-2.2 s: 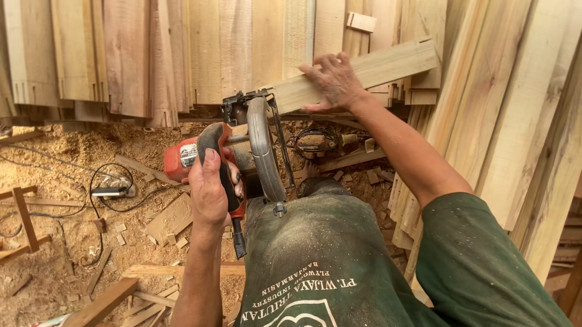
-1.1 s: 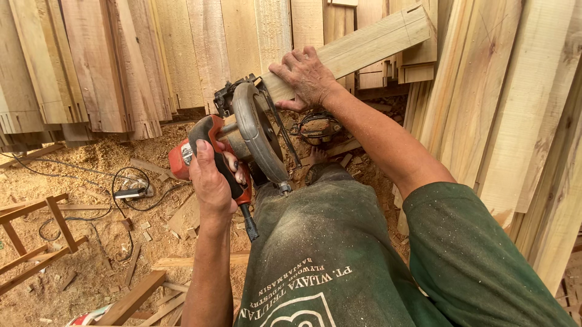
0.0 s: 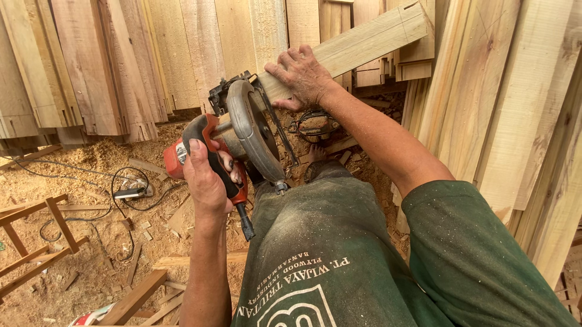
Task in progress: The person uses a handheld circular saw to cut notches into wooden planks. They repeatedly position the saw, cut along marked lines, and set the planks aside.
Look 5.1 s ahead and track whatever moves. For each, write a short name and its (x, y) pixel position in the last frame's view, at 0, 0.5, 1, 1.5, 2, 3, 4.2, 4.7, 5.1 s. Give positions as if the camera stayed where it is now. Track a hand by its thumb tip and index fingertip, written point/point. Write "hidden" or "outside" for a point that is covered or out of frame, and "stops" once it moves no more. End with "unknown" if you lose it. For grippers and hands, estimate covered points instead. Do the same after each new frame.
red circular saw: (227, 146) (227, 146) (225, 143) (223, 140) (222, 136) (218, 124) (211, 107) (198, 77) (201, 101)
left hand: (193, 141)/(216, 144) (192, 140)/(216, 143) (192, 136)/(216, 141) (190, 133)/(213, 137) (189, 129)/(212, 135) (183, 115)/(207, 121) (171, 95)/(199, 106) (156, 59)/(188, 72) (159, 94)/(191, 102)

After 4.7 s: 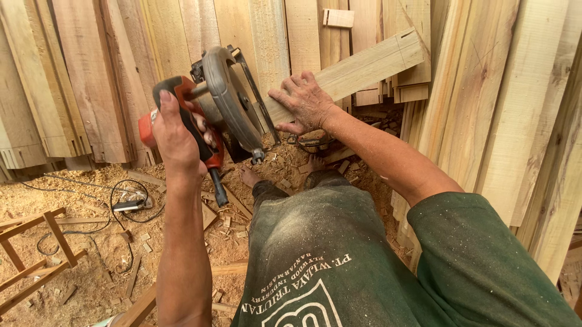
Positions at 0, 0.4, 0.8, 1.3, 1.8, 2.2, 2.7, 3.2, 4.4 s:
red circular saw: (202, 107) (205, 132) (231, 174) (220, 187) (185, 224) (177, 227) (183, 231) (188, 232) (229, 192)
short pale wooden plank: (336, 82) (336, 81) (336, 81) (333, 86) (331, 84) (326, 88) (324, 98) (335, 67) (322, 92)
left hand: (162, 93)/(192, 102) (165, 127)/(195, 132) (197, 172)/(220, 171) (183, 187)/(200, 172) (147, 237)/(168, 213) (152, 235)/(177, 219) (157, 235)/(181, 217) (158, 236)/(180, 216) (199, 191)/(223, 185)
right hand: (279, 128)/(274, 89) (278, 127)/(275, 90) (276, 128)/(274, 88) (275, 134)/(272, 93) (256, 143)/(246, 106) (247, 82)/(266, 39) (312, 118)/(324, 85) (339, 47)/(344, 45) (274, 125)/(272, 85)

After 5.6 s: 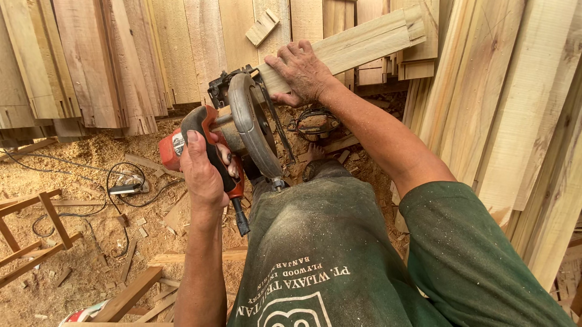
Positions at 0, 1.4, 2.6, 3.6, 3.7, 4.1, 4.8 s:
red circular saw: (225, 140) (220, 129) (214, 111) (203, 85) (201, 79) (185, 54) (226, 140)
left hand: (191, 132)/(215, 137) (185, 121)/(212, 129) (177, 102)/(204, 111) (163, 71)/(195, 85) (161, 63)/(193, 79) (141, 32)/(179, 51) (195, 136)/(219, 141)

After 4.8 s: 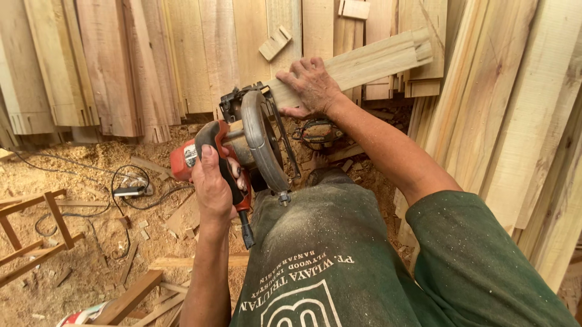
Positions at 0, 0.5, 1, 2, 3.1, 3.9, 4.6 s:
red circular saw: (233, 153) (226, 131) (207, 85) (167, 207) (226, 182) (239, 163) (240, 161)
short pale wooden plank: (344, 74) (343, 74) (342, 72) (331, 83) (336, 82) (344, 83) (345, 83)
left hand: (204, 149)/(226, 153) (190, 123)/(214, 130) (166, 62)/(194, 81) (136, 214)/(164, 195) (198, 175)/(223, 172) (209, 158)/(233, 160) (211, 153)/(232, 159)
right hand: (279, 112)/(279, 73) (280, 114)/(279, 76) (280, 113)/(280, 75) (320, 119)/(301, 77) (283, 115)/(282, 76) (281, 118)/(284, 80) (284, 117)/(285, 81)

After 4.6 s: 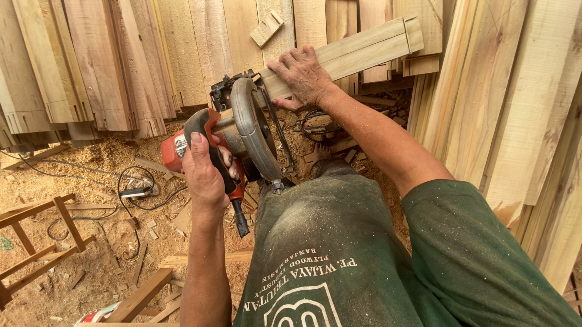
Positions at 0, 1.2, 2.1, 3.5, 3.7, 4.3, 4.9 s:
red circular saw: (226, 143) (225, 136) (221, 130) (217, 112) (215, 109) (210, 94) (201, 78)
left hand: (193, 135)/(217, 141) (193, 130)/(216, 138) (189, 121)/(214, 128) (182, 105)/(208, 113) (180, 101)/(206, 109) (173, 83)/(201, 94) (163, 61)/(195, 78)

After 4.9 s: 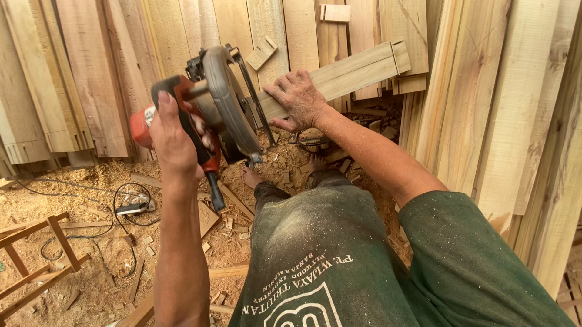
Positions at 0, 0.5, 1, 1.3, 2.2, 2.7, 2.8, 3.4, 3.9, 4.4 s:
red circular saw: (196, 107) (185, 188) (171, 216) (183, 211) (221, 178) (219, 171) (219, 170) (216, 156) (209, 135) (189, 103)
short pale wooden plank: (327, 84) (316, 83) (312, 88) (313, 89) (326, 86) stops
left hand: (160, 94)/(190, 107) (144, 195)/(177, 180) (139, 228)/(168, 211) (154, 215)/(180, 202) (189, 174)/(212, 177) (186, 166)/(210, 170) (186, 165)/(210, 169) (182, 150)/(206, 155) (172, 125)/(197, 134) (150, 91)/(181, 103)
right hand: (273, 122)/(270, 85) (258, 134)/(249, 87) (241, 140)/(232, 97) (251, 128)/(242, 87) (266, 128)/(267, 90) (266, 127)/(268, 90) (267, 128)/(267, 91) (268, 126)/(268, 91) (270, 126)/(269, 91) (272, 128)/(272, 92)

